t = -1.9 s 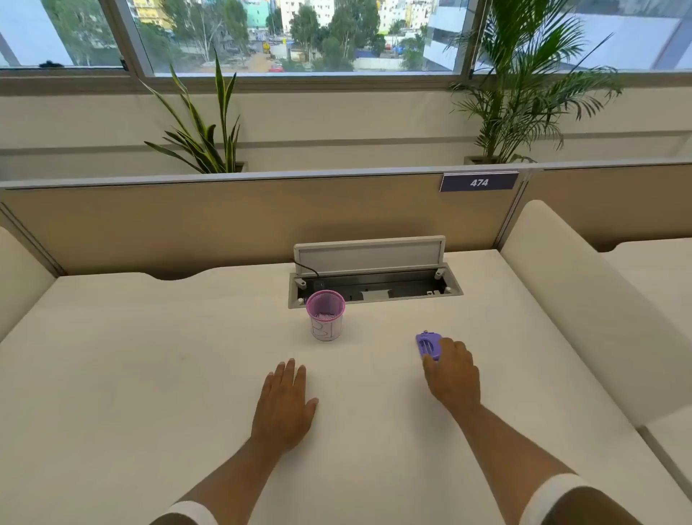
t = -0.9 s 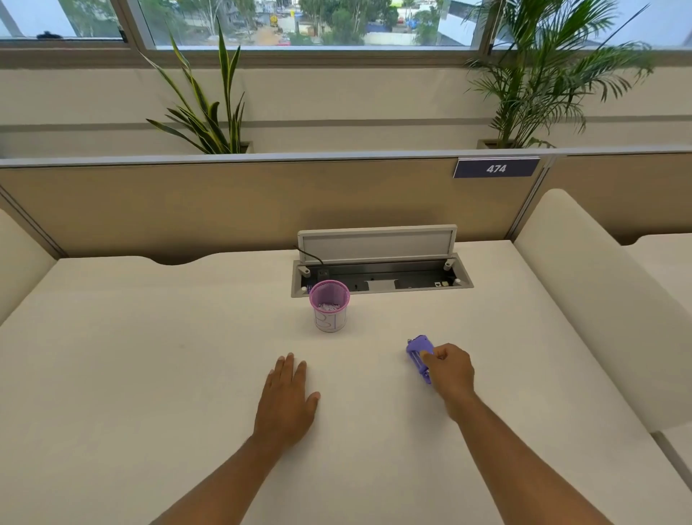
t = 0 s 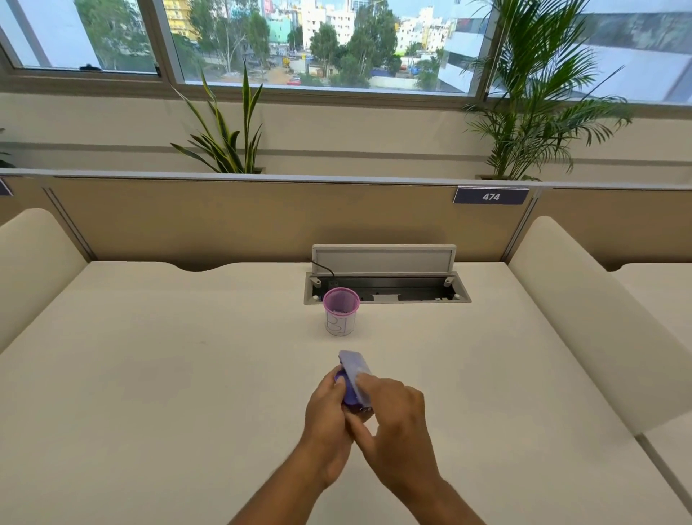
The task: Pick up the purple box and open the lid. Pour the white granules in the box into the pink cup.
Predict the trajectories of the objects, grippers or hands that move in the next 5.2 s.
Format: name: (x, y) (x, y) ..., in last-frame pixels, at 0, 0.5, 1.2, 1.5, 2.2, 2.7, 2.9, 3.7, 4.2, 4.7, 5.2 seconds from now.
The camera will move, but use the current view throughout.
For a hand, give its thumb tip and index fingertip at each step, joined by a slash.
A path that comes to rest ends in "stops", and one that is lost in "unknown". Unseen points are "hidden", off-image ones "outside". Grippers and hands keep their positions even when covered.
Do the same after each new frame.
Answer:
purple box (hole punch): (350, 392) (349, 397) (343, 395) (344, 394) (346, 389) (337, 386) (336, 386) (333, 382) (329, 330) (334, 272) (334, 274)
translucent plastic lid: (356, 376) (350, 391) (344, 389) (344, 388) (372, 353) (413, 384) (413, 400) (404, 387) stops
white granules: hidden hidden hidden hidden (353, 389) (345, 386) (343, 386) (339, 381) (335, 330) (339, 269) (338, 274)
left hand: (343, 377)/(361, 372) (343, 379)/(366, 385) (336, 377)/(358, 387) (337, 377)/(356, 385) (344, 383)/(363, 378) (334, 381)/(352, 373) (333, 381)/(349, 373) (330, 382)/(342, 374) (325, 332)/(339, 325) (322, 265)/(333, 268) (329, 263)/(332, 268)
right hand: (345, 417)/(355, 383) (351, 429)/(352, 407) (351, 418)/(345, 407) (354, 406)/(347, 398) (396, 360)/(392, 352) (431, 398)/(430, 398) (428, 416)/(428, 418) (389, 393)/(385, 398) (350, 341)/(339, 340) (351, 273)/(343, 274) (353, 274)/(351, 267)

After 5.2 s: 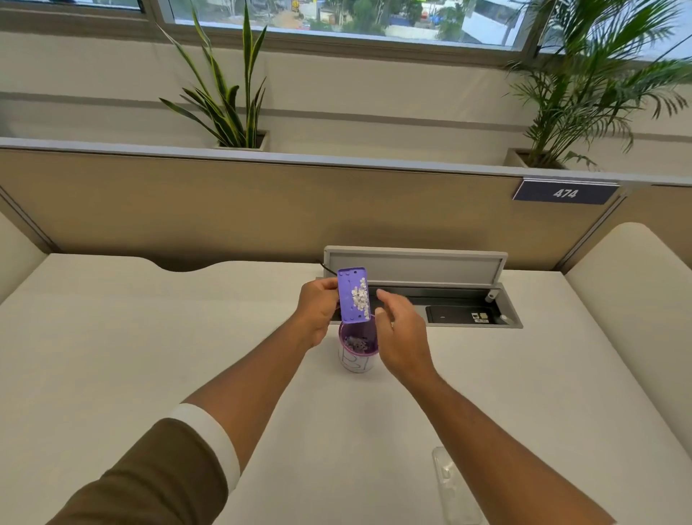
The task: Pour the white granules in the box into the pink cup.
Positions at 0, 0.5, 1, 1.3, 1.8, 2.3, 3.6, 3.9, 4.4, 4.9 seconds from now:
purple box (hole punch): (354, 296) (358, 298) (363, 301) (364, 302) (366, 304) (366, 303) (367, 307) (368, 305) (352, 296) (349, 286)
white granules: (360, 297) (355, 346) stops
left hand: (348, 282)/(351, 286) (351, 283)/(354, 286) (353, 285)/(353, 281) (355, 285)/(356, 282) (355, 287)/(356, 281) (356, 285)/(356, 279) (357, 287)/(359, 280) (358, 287)/(358, 279) (339, 284)/(340, 277) (339, 272)/(341, 267)
right hand: (383, 306)/(379, 293) (362, 347)/(365, 318) (363, 357)/(364, 332) (362, 356)/(365, 330) (358, 360)/(361, 332) (355, 356)/(358, 328) (355, 351)/(365, 326) (360, 349)/(367, 331) (361, 337)/(368, 340) (371, 326)/(371, 317)

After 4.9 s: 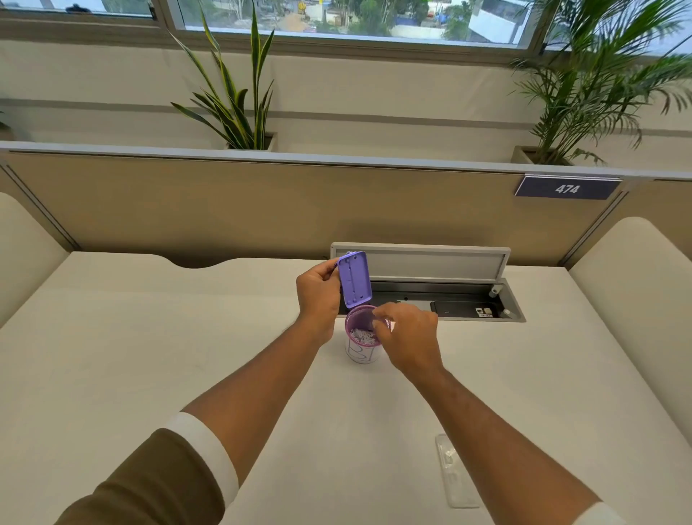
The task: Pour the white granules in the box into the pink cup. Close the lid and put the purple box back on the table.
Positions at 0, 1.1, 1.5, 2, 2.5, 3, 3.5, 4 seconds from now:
purple box (hole punch): (355, 279) (393, 431) (389, 490) outside outside outside outside outside
translucent plastic lid: (456, 471) (472, 491) (476, 506) (485, 502) outside outside outside outside
left hand: (345, 265)/(347, 261) (383, 427)/(399, 418) (373, 484)/(394, 475) (366, 519)/(390, 507) (355, 505)/(385, 501) (366, 518)/(406, 515) (367, 513)/(407, 513) (361, 490)/(397, 496)
right hand: (375, 317)/(376, 310) (456, 480)/(485, 477) (468, 496)/(486, 493) (461, 500)/(497, 494) (487, 505)/(474, 507) outside outside outside

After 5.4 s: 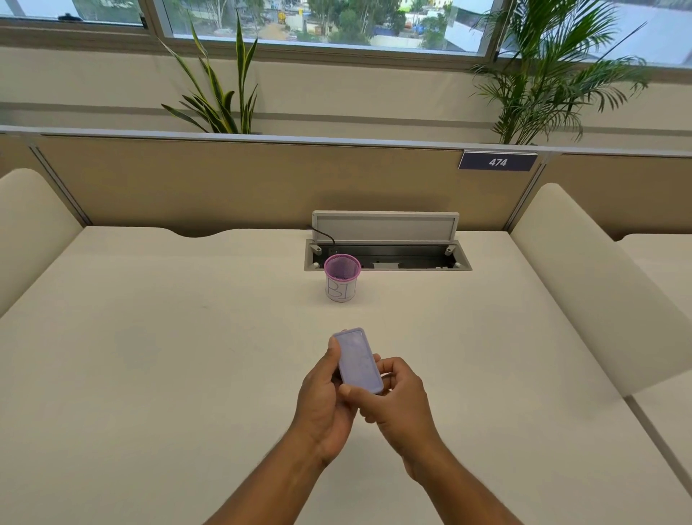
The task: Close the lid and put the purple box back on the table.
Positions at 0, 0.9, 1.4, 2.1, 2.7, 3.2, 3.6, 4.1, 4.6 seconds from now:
purple box (hole punch): (357, 364) (353, 366) (370, 385) (361, 365) (391, 355) (413, 348) (440, 332) (441, 339) (442, 340)
translucent plastic lid: (358, 362) (354, 364) (370, 383) (373, 349) hidden hidden hidden hidden hidden
left hand: (336, 342)/(359, 350) (332, 341)/(357, 344) (353, 355)/(373, 352) (345, 351)/(371, 351) (379, 349)/(385, 340) (400, 345)/(395, 332) (345, 340)/(334, 322) (329, 347)/(317, 325) (329, 346)/(318, 324)
right hand: (346, 387)/(367, 378) (374, 359)/(373, 365) (378, 337)/(379, 359) (369, 385)/(372, 365) (407, 355)/(405, 345) (421, 344)/(418, 344) (451, 332)/(447, 332) (454, 338)/(450, 337) (455, 333)/(459, 335)

